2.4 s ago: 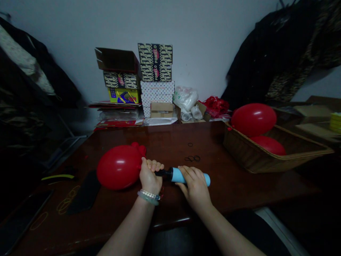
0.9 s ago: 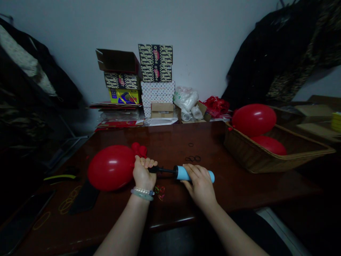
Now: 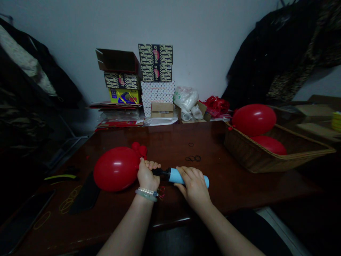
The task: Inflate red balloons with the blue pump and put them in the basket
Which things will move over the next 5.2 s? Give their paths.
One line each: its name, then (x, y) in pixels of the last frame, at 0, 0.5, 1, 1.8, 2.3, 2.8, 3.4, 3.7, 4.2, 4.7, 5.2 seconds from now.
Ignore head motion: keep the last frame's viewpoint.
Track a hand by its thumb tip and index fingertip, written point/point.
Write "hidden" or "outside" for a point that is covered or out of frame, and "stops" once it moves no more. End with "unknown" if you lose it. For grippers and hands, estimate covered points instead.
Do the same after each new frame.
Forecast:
red balloon: (117, 169) (117, 168) (115, 167) (117, 169) (118, 170) (105, 169) (118, 165) (115, 168) (109, 169) (125, 163) (101, 175)
left hand: (144, 156)/(147, 166) (144, 156)/(146, 166) (143, 156)/(146, 165) (143, 156)/(146, 166) (144, 157)/(148, 166) (135, 153)/(139, 163) (144, 155)/(148, 162) (141, 156)/(148, 163) (135, 157)/(142, 160) (149, 158)/(157, 159) (131, 155)/(138, 161)
right hand: (177, 182)/(176, 167) (176, 185)/(176, 169) (179, 183)/(179, 168) (179, 182)/(179, 167) (178, 182)/(179, 167) (179, 182)/(180, 167) (179, 182)/(180, 167) (178, 181)/(179, 166) (182, 179)/(182, 165) stops

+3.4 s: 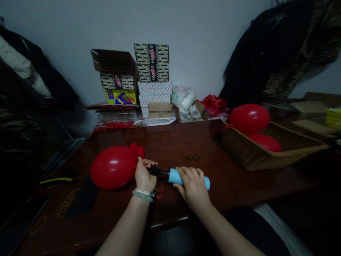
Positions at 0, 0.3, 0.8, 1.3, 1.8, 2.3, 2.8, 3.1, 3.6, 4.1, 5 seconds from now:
red balloon: (114, 167) (111, 170) (104, 172) (121, 165) (96, 178) (117, 166) (94, 181) (97, 167) (106, 165) (115, 164) (116, 172)
left hand: (141, 157)/(145, 163) (138, 157)/(144, 164) (131, 158)/(138, 161) (146, 159)/(154, 160) (127, 156)/(134, 162) (143, 157)/(151, 156) (130, 155)/(137, 164) (127, 154)/(132, 162) (138, 156)/(145, 161) (141, 157)/(147, 167) (141, 158)/(148, 167)

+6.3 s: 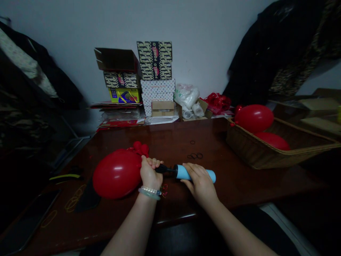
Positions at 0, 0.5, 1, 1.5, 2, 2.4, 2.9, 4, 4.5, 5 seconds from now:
red balloon: (118, 174) (110, 173) (106, 174) (116, 166) (108, 173) (99, 177) (119, 169) (118, 169) (110, 174) (98, 173)
left hand: (144, 155)/(149, 164) (140, 152)/(145, 163) (134, 153)/(139, 163) (147, 155)/(151, 166) (139, 153)/(143, 163) (132, 153)/(136, 163) (148, 156)/(153, 167) (146, 153)/(151, 164) (140, 153)/(145, 163) (131, 152)/(135, 162)
right hand: (183, 178)/(182, 165) (179, 180)/(179, 164) (186, 175)/(185, 162) (183, 178)/(182, 164) (180, 177)/(179, 162) (188, 174)/(186, 161) (185, 177)/(184, 163) (186, 176)/(185, 162) (181, 177)/(181, 162) (190, 174)/(189, 160)

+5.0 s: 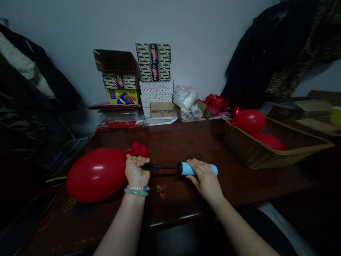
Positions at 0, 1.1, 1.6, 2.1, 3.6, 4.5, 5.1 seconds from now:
red balloon: (97, 175) (108, 176) (104, 174) (117, 169) (112, 168) (101, 177) (114, 172)
blue hand pump: (193, 169) (186, 171) (192, 171) (189, 175) (187, 175) (193, 171) (187, 173)
left hand: (130, 153)/(134, 163) (139, 153)/(142, 163) (134, 153)/(138, 163) (146, 155)/(151, 166) (144, 155)/(148, 166) (135, 154)/(139, 164) (143, 154)/(149, 166)
right hand: (188, 175)/(188, 161) (180, 178)/(179, 163) (187, 176)/(186, 162) (182, 179)/(181, 165) (180, 180)/(179, 165) (189, 176)/(187, 162) (181, 180)/(181, 165)

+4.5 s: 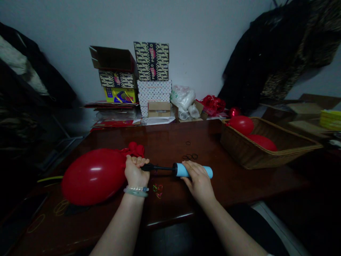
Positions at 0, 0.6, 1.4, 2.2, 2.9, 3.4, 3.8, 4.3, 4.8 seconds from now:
red balloon: (95, 176) (108, 171) (97, 177) (107, 174) (100, 175) (105, 169) (92, 171) (106, 170) (105, 169)
blue hand pump: (188, 171) (182, 173) (188, 169) (180, 173) (188, 170) (182, 173) (184, 168) (188, 171) (183, 172)
left hand: (130, 154)/(134, 163) (138, 153)/(144, 165) (128, 151)/(132, 163) (136, 152)/(141, 164) (132, 152)/(134, 163) (140, 154)/(145, 166) (129, 151)/(132, 162) (136, 151)/(140, 163) (138, 151)/(142, 163)
right hand: (184, 175)/(182, 162) (176, 179)/(176, 165) (184, 175)/(182, 160) (175, 179)/(173, 164) (183, 174)/(182, 161) (175, 179)/(175, 165) (179, 175)/(179, 160) (182, 177)/(182, 163) (177, 178)/(176, 163)

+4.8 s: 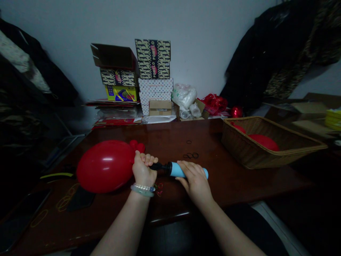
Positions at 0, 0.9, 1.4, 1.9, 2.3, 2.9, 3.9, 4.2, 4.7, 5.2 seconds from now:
red balloon: (106, 166) (103, 169) (107, 169) (91, 169) (109, 169) (99, 170) (109, 170) (103, 170) (94, 167) (108, 167)
blue hand pump: (184, 171) (188, 169) (183, 170) (190, 168) (186, 171) (184, 169) (185, 170) (184, 169) (188, 169) (183, 172)
left hand: (139, 149)/(143, 161) (135, 149)/(139, 161) (136, 149)/(142, 161) (130, 150)/(133, 160) (139, 151)/(143, 162) (134, 149)/(138, 161) (141, 152)/(145, 164) (135, 150)/(138, 161) (129, 150)/(131, 161) (140, 150)/(142, 162)
right hand: (178, 176)/(177, 161) (183, 174)/(182, 161) (177, 176)/(176, 162) (186, 173)/(185, 160) (178, 176)/(178, 163) (180, 174)/(179, 160) (179, 175)/(178, 162) (179, 175)/(178, 161) (182, 175)/(181, 161) (176, 178)/(175, 163)

